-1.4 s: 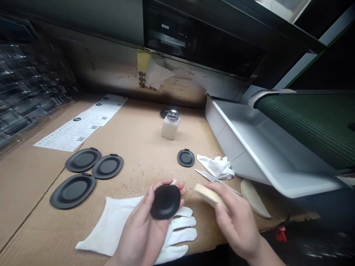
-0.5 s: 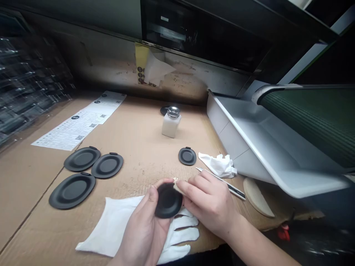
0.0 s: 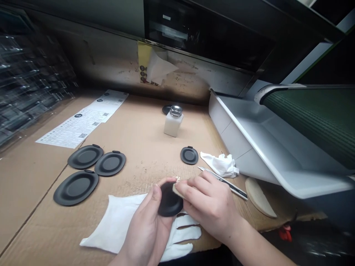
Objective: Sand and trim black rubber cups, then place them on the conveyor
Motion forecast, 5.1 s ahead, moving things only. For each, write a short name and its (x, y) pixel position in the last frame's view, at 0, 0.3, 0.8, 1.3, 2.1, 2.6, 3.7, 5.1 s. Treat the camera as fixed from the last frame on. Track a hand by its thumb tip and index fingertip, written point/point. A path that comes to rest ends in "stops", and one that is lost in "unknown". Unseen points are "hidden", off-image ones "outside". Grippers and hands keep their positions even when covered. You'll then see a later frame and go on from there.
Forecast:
beige half-round sanding sponge: (179, 191) (185, 224) (175, 217) (161, 209) (179, 208) (191, 186) (157, 198) (207, 173)
left hand: (158, 183)/(173, 178) (158, 183)/(173, 179) (157, 184)/(172, 177) (155, 183)/(172, 179) (157, 183)/(179, 181) (152, 183)/(174, 180) (148, 184)/(175, 182) (155, 181)/(174, 175)
right hand: (187, 192)/(178, 187) (193, 224)/(181, 217) (181, 220)/(170, 214) (171, 209)/(160, 203) (186, 206)/(175, 207) (193, 193)/(189, 181) (165, 207)/(157, 194) (210, 182)/(205, 174)

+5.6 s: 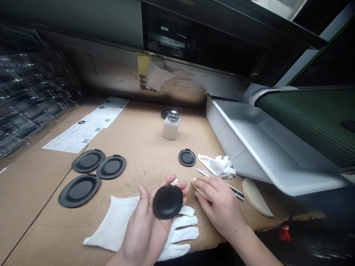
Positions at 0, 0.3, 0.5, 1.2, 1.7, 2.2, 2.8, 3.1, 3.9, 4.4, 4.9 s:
black rubber cup: (168, 202) (169, 203) (170, 179) (118, 147) stops
black rubber cup: hidden hidden hidden outside outside hidden (171, 195) (167, 195) (169, 195) (171, 197) (172, 199)
beige half-round sanding sponge: (199, 186) (203, 191) (206, 196) stops
crumpled white cloth: (218, 166) (218, 166) (218, 166) (218, 166) (218, 166) (218, 166) (218, 166) (202, 157) (207, 158) (172, 183) (175, 186)
left hand: (150, 183)/(174, 178) (150, 184)/(175, 179) (152, 184)/(173, 176) (164, 189)/(170, 178) unknown
right hand: (201, 192)/(195, 184) (188, 194)/(183, 190) (170, 161)/(172, 166) (197, 105)/(195, 109) (352, 125)/outside (273, 153)/(278, 119) (207, 156)/(206, 160) (206, 158)/(205, 160) (208, 156)/(207, 160) (172, 178)/(175, 182) (173, 183)/(174, 184)

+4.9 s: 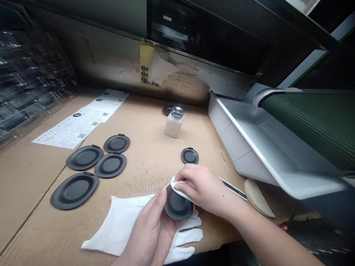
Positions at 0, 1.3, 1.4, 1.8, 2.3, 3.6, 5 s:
black rubber cup: (179, 202) (176, 201) (175, 201) (176, 199) (173, 198) (162, 195) (175, 202)
crumpled white cloth: (179, 187) (216, 155) (215, 156) (213, 153) (226, 165) stops
silver and black utility knife: (230, 187) (230, 187) (230, 187) (230, 187) (219, 179) (172, 198) (230, 188)
left hand: (167, 187)/(182, 181) (166, 188)/(175, 176) (165, 188)/(175, 176) (165, 186)/(176, 179) (159, 185)/(170, 176) (152, 185)/(161, 174) (159, 186)/(174, 175)
right hand: (176, 183)/(178, 185) (222, 156)/(227, 163) (221, 158)/(227, 165) (217, 154)/(218, 158) (218, 182)/(218, 179) (182, 209)/(173, 191) (209, 199)/(201, 182)

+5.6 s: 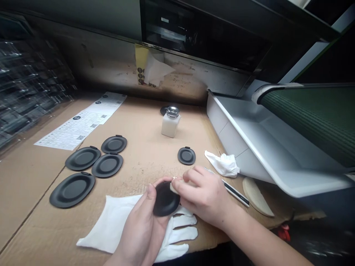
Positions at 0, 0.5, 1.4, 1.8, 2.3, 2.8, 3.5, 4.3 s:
black rubber cup: (165, 199) (166, 198) (164, 199) (164, 199) (167, 201) (162, 206) (167, 199) (169, 201)
beige half-round sanding sponge: (176, 187) (179, 204) (165, 221) (166, 220) (171, 223) (157, 180) (166, 216) (179, 197)
left hand: (154, 183)/(169, 178) (154, 184)/(171, 180) (154, 185)/(170, 181) (153, 184)/(171, 181) (150, 183)/(172, 179) (157, 186)/(171, 180) (153, 184)/(174, 181) (157, 183)/(176, 182)
right hand: (183, 188)/(176, 189) (188, 210)/(178, 204) (170, 227)/(159, 223) (172, 222)/(162, 217) (180, 222)/(169, 219) (161, 187)/(157, 179) (171, 219)/(165, 212) (185, 206)/(178, 202)

